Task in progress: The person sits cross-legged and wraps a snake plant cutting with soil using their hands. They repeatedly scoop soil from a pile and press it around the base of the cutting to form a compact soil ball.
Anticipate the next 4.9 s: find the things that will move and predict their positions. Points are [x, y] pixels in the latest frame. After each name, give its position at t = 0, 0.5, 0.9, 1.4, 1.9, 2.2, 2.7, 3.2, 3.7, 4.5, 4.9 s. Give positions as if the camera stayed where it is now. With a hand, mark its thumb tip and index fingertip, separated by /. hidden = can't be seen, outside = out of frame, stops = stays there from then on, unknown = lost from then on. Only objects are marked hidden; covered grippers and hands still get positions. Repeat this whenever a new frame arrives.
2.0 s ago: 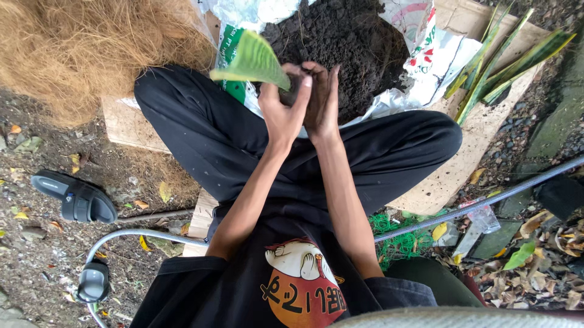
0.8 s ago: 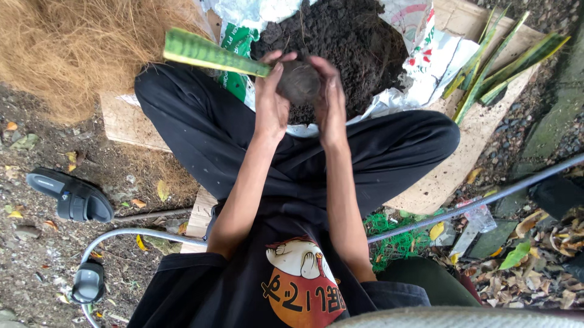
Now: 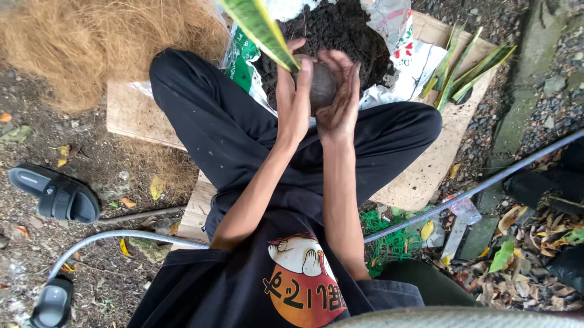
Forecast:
snake plant cutting with soil ball: [315, 82] [316, 88] [319, 112] [314, 102] [317, 105] [340, 132] [338, 134] [329, 127] [327, 135] [321, 115] [329, 99]
left hand: [305, 65]/[304, 49] [338, 82]/[328, 76] [344, 110]/[332, 97] [333, 102]/[318, 90] [341, 102]/[326, 96] [364, 143]/[352, 134] [363, 153]/[358, 140] [335, 121]/[334, 103] [313, 110]/[325, 108] [311, 99]/[323, 74] [333, 110]/[321, 74]
right hand: [359, 69]/[329, 58] [354, 73]/[328, 69] [353, 81]/[332, 70] [359, 82]/[335, 71] [360, 94]/[331, 85] [374, 102]/[343, 85] [376, 103]/[350, 83] [378, 105]/[342, 91] [384, 111]/[344, 93] [345, 110]/[330, 86] [349, 103]/[337, 83]

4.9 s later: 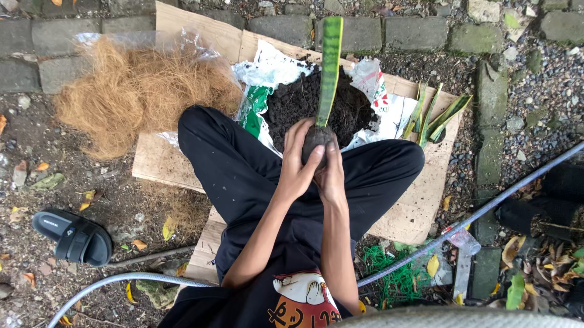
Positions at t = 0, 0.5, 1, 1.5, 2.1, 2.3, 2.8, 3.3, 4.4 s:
snake plant cutting with soil ball: [318, 140] [320, 150] [315, 155] [316, 158] [325, 147] [327, 150] [328, 153] [330, 151] [325, 152]
left hand: [322, 146]/[310, 120] [322, 143]/[321, 129] [324, 148]/[321, 137] [324, 155]/[320, 145] [321, 145]/[323, 128] [333, 151]/[330, 132] [336, 155]/[335, 135] [320, 143]/[332, 139] [319, 141]/[323, 131]
right hand: [335, 145]/[324, 131] [342, 146]/[330, 131] [338, 145]/[325, 135] [344, 146]/[330, 137] [349, 138]/[339, 132] [351, 143]/[344, 133] [356, 144]/[348, 129] [350, 145]/[345, 131] [348, 149]/[344, 131]

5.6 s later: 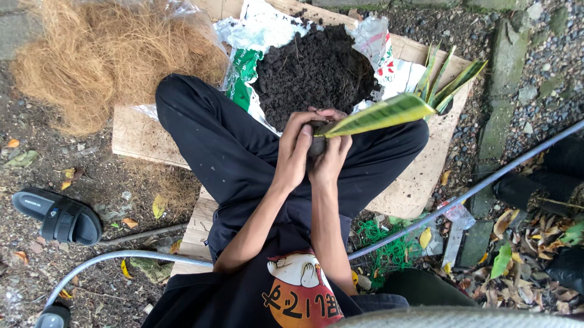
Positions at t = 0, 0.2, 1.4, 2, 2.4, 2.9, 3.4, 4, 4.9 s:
snake plant cutting with soil ball: [316, 140] [311, 134] [275, 102] [262, 100] [262, 104] [269, 108] [286, 105] [296, 106] [273, 115]
left hand: [308, 129]/[318, 121] [294, 116]/[309, 109] [268, 95]/[270, 85] [268, 96]/[260, 81] [269, 102]/[262, 85] [261, 98]/[264, 87] [285, 95]/[290, 86] [300, 96]/[297, 88] [281, 108]/[276, 94]
right hand: [331, 126]/[325, 115] [338, 117]/[332, 100] [323, 79]/[331, 78] [297, 110]/[306, 83] [308, 107]/[307, 92] [313, 96]/[316, 88] [298, 115]/[296, 91] [312, 103]/[313, 93] [313, 107]/[314, 93]

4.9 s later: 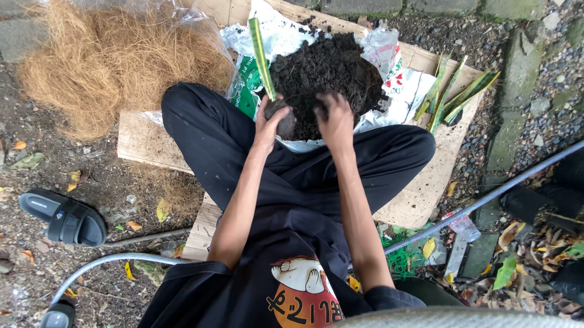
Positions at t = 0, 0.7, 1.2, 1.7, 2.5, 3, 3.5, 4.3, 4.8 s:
snake plant cutting with soil ball: [279, 116] [277, 116] [277, 111] [278, 108] [276, 104] [280, 108] [297, 108] [319, 119] [320, 137]
left hand: [287, 109]/[282, 95] [262, 104]/[271, 96] [267, 101]/[274, 90] [275, 102]/[280, 90] [280, 103]/[279, 86] [287, 112]/[277, 91] [303, 103]/[299, 90] [333, 131]/[316, 100] [337, 143]/[315, 119]
right hand: [320, 109]/[321, 95] [328, 118]/[321, 105] [322, 112]/[315, 102] [288, 116]/[283, 100] [284, 120]/[285, 95] [304, 110]/[307, 95] [314, 113]/[319, 94] [338, 123]/[338, 96] [354, 121]/[327, 104]

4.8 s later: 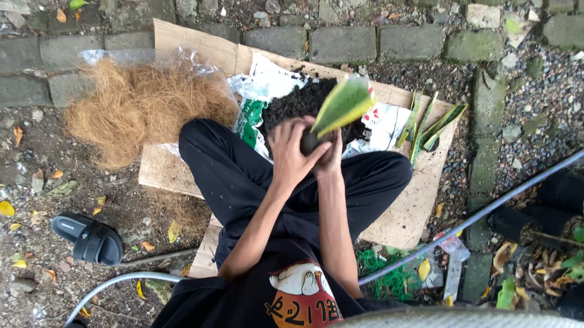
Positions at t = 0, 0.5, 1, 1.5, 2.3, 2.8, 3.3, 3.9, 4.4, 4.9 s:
snake plant cutting with soil ball: [313, 142] [301, 147] [304, 155] [302, 154] [258, 136] [257, 130] [258, 131] [256, 136] stops
left hand: [328, 146]/[307, 125] [313, 136]/[307, 131] [317, 146]/[309, 143] [317, 146]/[306, 144] [265, 132]/[260, 124] [263, 126]/[257, 116] [264, 128]/[260, 119] stops
right hand: [343, 128]/[319, 115] [329, 131]/[309, 134] [317, 125]/[290, 127] [319, 126]/[298, 123] [282, 126]/[307, 98] [294, 121]/[304, 94] [313, 122]/[314, 99] [315, 121]/[318, 102] [316, 119]/[311, 92] [325, 117]/[315, 99]

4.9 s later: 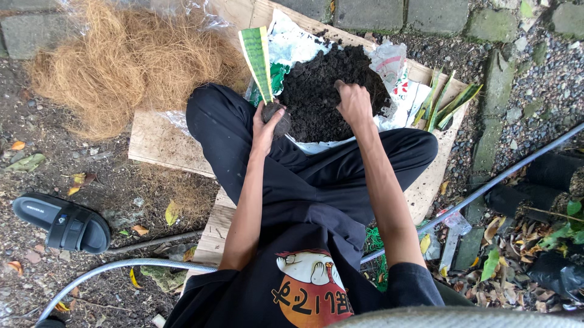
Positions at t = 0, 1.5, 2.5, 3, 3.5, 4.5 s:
snake plant cutting with soil ball: [275, 117] [275, 116] [273, 117] [284, 117] [310, 107] [324, 113]
left hand: [282, 111]/[278, 101] [283, 110]/[277, 100] [279, 110]/[274, 100] [284, 104]/[283, 97] [309, 96]/[308, 84] [347, 113]/[330, 101]
right hand: [345, 100]/[337, 81] [328, 87]/[332, 72] [327, 119]/[321, 106] [320, 109]/[320, 97] [342, 98]/[334, 84] [351, 108]/[351, 96]

